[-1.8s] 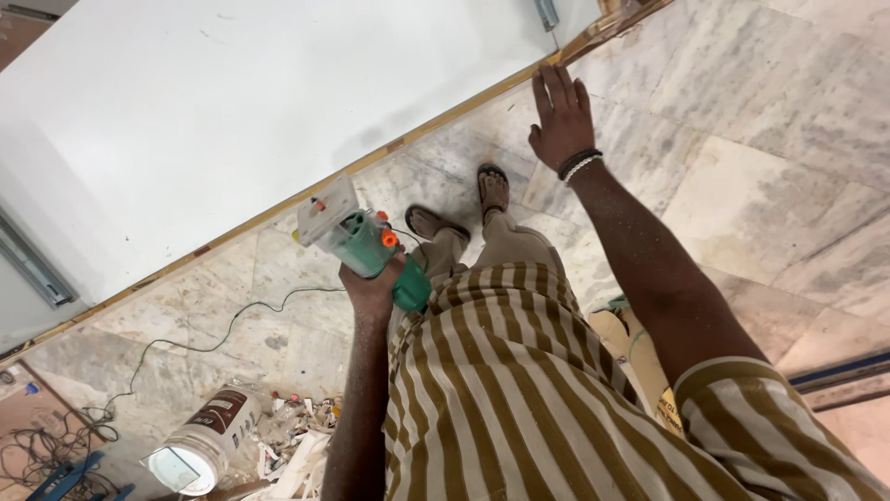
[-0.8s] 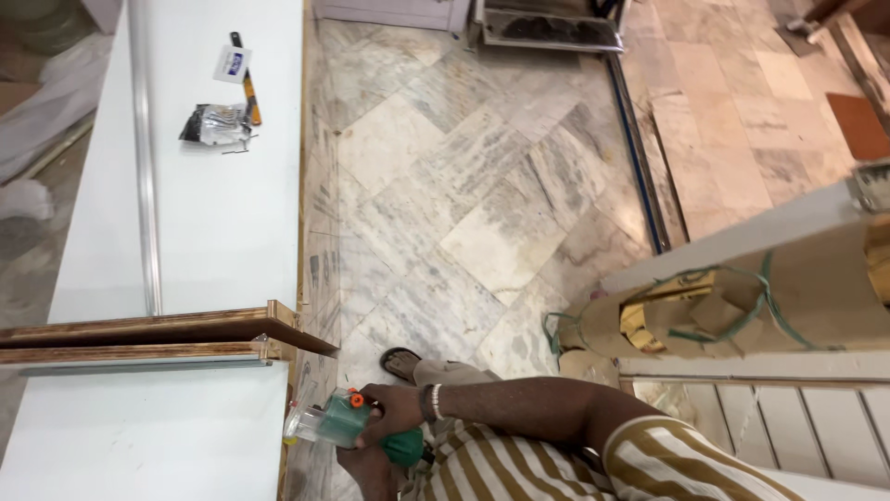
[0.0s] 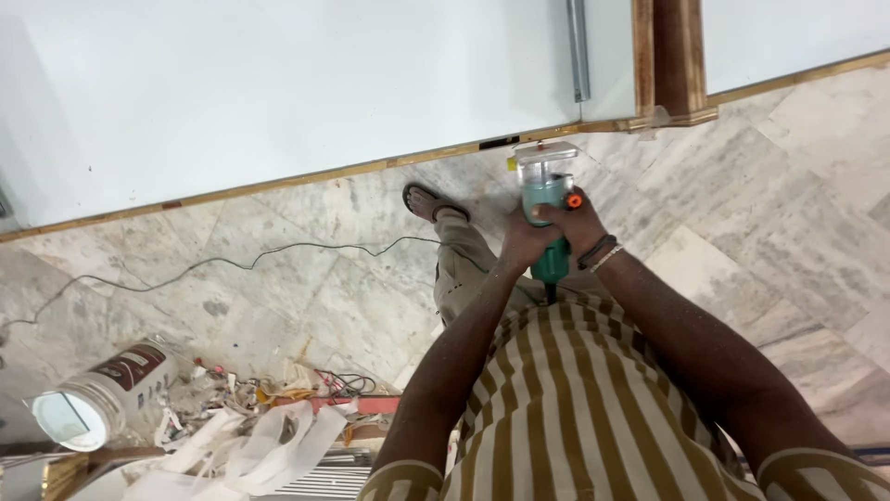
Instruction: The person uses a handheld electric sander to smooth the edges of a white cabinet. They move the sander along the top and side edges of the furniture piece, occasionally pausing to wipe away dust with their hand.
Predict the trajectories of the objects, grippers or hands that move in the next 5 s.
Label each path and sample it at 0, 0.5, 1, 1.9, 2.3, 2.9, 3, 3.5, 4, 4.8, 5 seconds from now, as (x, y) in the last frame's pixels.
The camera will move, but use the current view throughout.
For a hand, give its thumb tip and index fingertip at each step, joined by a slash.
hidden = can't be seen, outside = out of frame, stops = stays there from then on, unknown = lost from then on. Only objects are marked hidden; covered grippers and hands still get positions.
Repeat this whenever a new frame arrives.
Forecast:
left hand: (559, 224)/(550, 199) (566, 216)/(556, 192) (564, 206)/(553, 181) (564, 211)/(553, 190) (563, 211)/(553, 189) (560, 214)/(550, 190) (559, 214)/(549, 191) (558, 214)/(549, 192) (556, 215)/(545, 190) stops
right hand: (538, 208)/(542, 192) (542, 202)/(549, 181) (541, 195)/(555, 171) (538, 201)/(557, 178) (537, 202)/(558, 179) (534, 204)/(556, 181) stops

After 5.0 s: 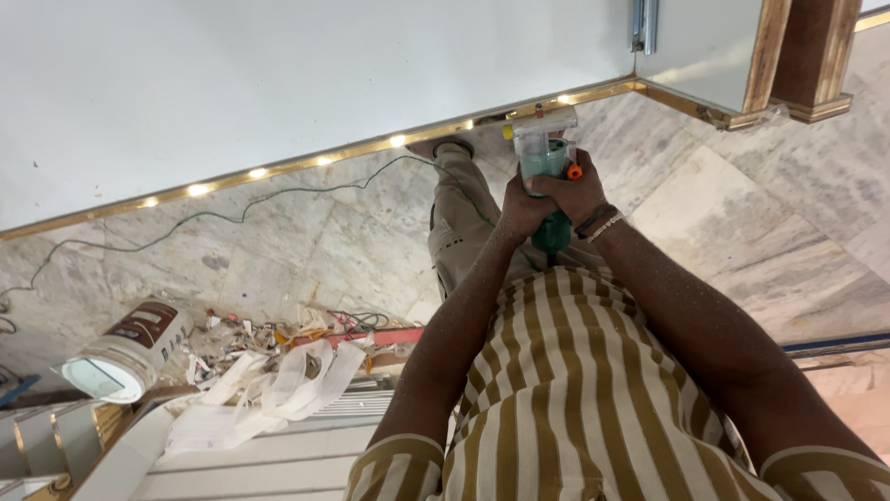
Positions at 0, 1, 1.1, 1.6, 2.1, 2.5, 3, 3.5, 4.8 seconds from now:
green handheld electric trimmer/sander with clear base: (545, 175) (538, 186) (539, 185) (539, 182) (513, 175) (506, 176) (510, 171) (526, 183) (595, 213)
left hand: (561, 197)/(548, 164) (556, 209)/(546, 191) (554, 209)/(544, 192) (555, 206)/(546, 187) (539, 201)/(528, 179) (532, 201)/(524, 175) (532, 199)/(527, 170) (550, 208)/(545, 181) (426, 165)/(398, 95)
right hand: (536, 179)/(559, 152) (529, 195)/(553, 169) (528, 195)/(552, 169) (528, 196)/(557, 169) (588, 150)/(642, 86) (621, 145)/(671, 84) (605, 149)/(668, 99) (583, 192)/(600, 153) (566, 235)/(581, 199)

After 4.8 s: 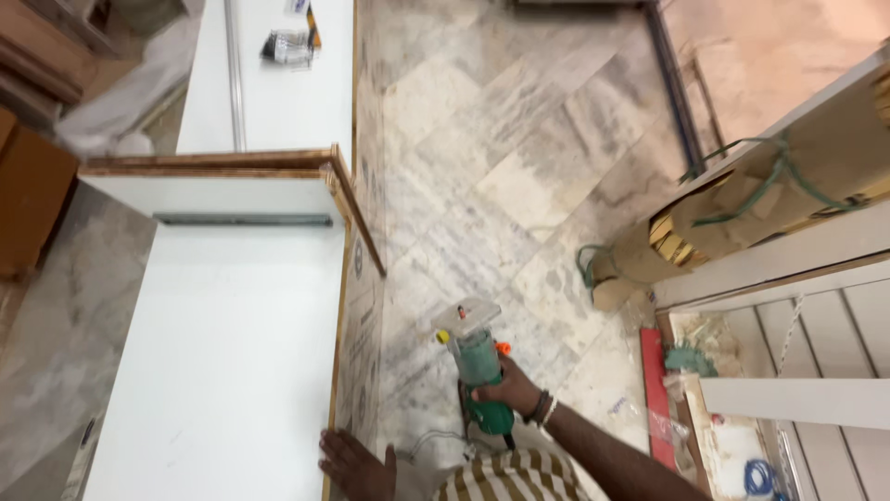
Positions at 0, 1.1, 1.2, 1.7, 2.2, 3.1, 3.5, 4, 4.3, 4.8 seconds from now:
green handheld electric trimmer/sander with clear base: (478, 365) (522, 489) (525, 494) (532, 500) outside outside outside outside stops
left hand: (390, 447)/(337, 430) (443, 483)/(385, 441) (447, 492)/(390, 447) outside/(403, 464) (415, 473)/(402, 469) outside/(521, 499) outside/(515, 495) (529, 500)/(517, 492) (531, 497)/(517, 491) (535, 500)/(524, 495)
right hand: (476, 393)/(468, 366) outside/(507, 486) outside/(509, 491) outside/(520, 499) outside outside outside outside outside outside/(522, 500)

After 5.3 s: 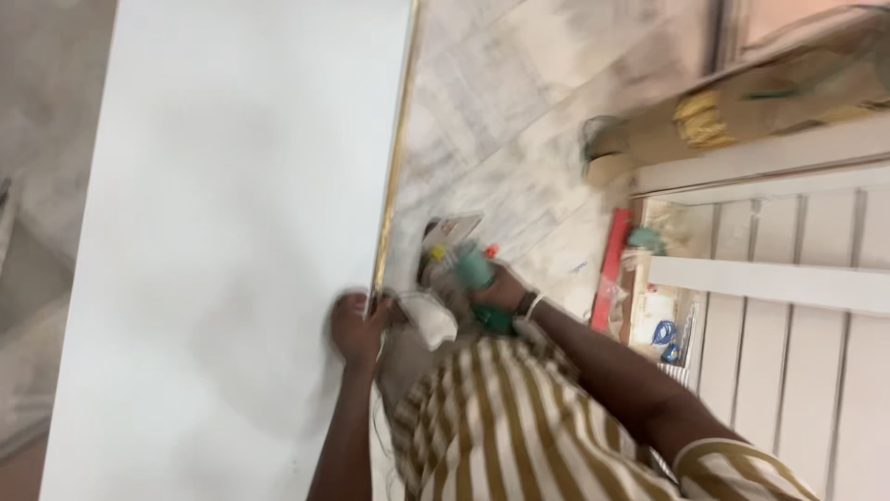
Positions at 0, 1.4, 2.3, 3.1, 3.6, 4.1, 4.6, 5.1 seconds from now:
green handheld electric trimmer/sander with clear base: (473, 270) (496, 244) (558, 94) (561, 84) (558, 86) stops
left hand: (388, 302)/(363, 301) (459, 293)/(443, 277) (563, 73)/(548, 75) (564, 63)/(553, 64) (562, 65)/(550, 68) stops
right hand: (471, 294)/(471, 266) (495, 271)/(497, 246) (565, 123)/(559, 104) (571, 114)/(565, 92) (567, 113)/(563, 92) stops

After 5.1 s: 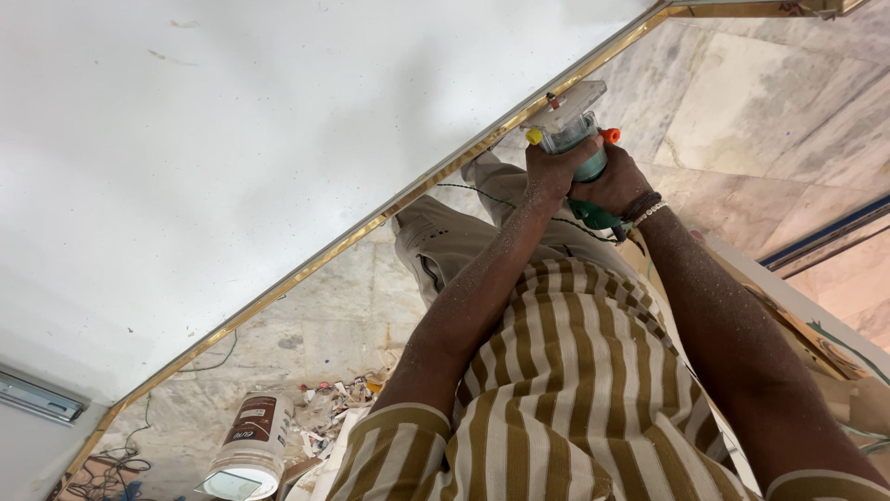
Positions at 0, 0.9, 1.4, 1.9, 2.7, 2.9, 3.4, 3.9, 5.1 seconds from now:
green handheld electric trimmer/sander with clear base: (577, 150) (577, 145) (571, 149) (571, 148) (570, 144) (570, 142) (568, 142) (568, 141) (683, 160)
left hand: (594, 140)/(584, 126) (594, 135)/(584, 123) (589, 138)/(580, 126) (589, 137)/(579, 124) (587, 133)/(575, 121) (586, 132)/(574, 119) (585, 133)/(573, 117) (585, 132)/(572, 117) (511, 136)/(509, 69)
right hand: (566, 191)/(582, 157) (566, 187)/(582, 155) (561, 188)/(576, 155) (560, 188)/(575, 153) (559, 186)/(573, 148) (558, 185)/(574, 146) (555, 187)/(572, 148) (556, 183)/(573, 147) (662, 182)/(657, 158)

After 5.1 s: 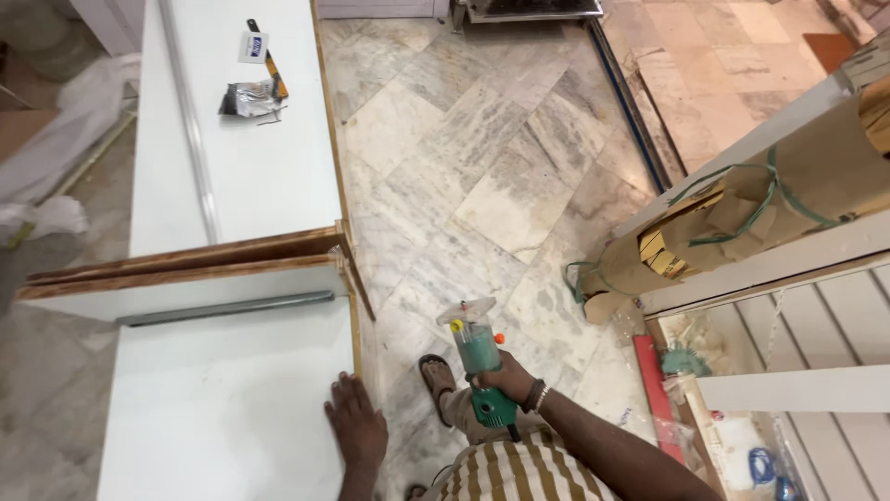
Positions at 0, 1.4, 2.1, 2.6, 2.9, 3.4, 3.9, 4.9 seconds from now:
green handheld electric trimmer/sander with clear base: (480, 362) (473, 443) (475, 444) (472, 455) (476, 456) (472, 437) (490, 402) (469, 392)
left hand: (381, 412)/(352, 377) (383, 376)/(353, 349) (382, 374)/(373, 376) (395, 352)/(384, 354) (393, 365)/(384, 367) (385, 410)/(376, 411) (388, 448)/(379, 452) (473, 382)/(462, 373)
right hand: (476, 381)/(469, 369) (460, 466)/(456, 452) (462, 468)/(458, 453) (459, 478)/(457, 462) (463, 479)/(460, 466) (463, 460)/(460, 443) (489, 432)/(486, 413) (479, 424)/(473, 397)

